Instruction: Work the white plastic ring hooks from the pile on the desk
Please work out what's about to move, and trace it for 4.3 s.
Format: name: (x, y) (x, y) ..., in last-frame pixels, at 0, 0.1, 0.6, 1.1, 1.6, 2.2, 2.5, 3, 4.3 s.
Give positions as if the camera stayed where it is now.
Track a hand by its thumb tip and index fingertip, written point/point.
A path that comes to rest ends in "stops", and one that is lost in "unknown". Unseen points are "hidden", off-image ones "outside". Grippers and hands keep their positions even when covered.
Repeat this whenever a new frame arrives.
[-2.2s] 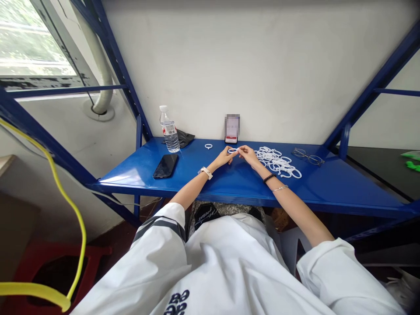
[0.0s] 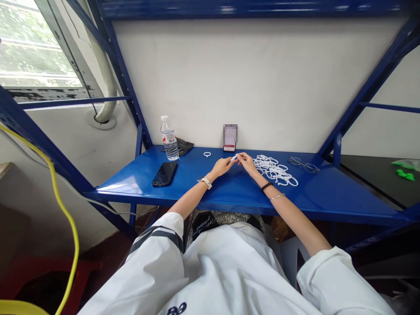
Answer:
left hand: (235, 161)/(232, 166) (236, 161)/(233, 168) (235, 163)/(233, 170) (233, 164)/(236, 161) (234, 160)/(234, 159) stops
right hand: (237, 154)/(236, 157) (237, 154)/(235, 157) (231, 160)/(228, 157) stops

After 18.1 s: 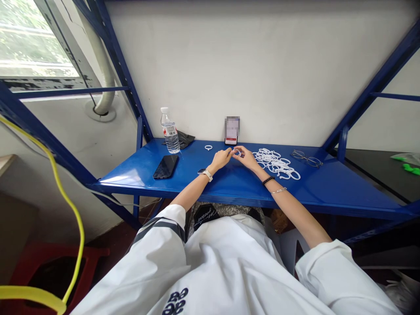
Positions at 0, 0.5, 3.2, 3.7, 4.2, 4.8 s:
left hand: (234, 152)/(231, 154) (233, 152)/(231, 155) (225, 148)/(227, 152) (233, 151)/(230, 154) (233, 148)/(230, 151) (238, 154)/(235, 150)
right hand: (233, 155)/(234, 149) (232, 156)/(232, 151) (223, 151)/(213, 146) (232, 153)/(230, 152) (232, 151)/(232, 151) (236, 147)/(236, 148)

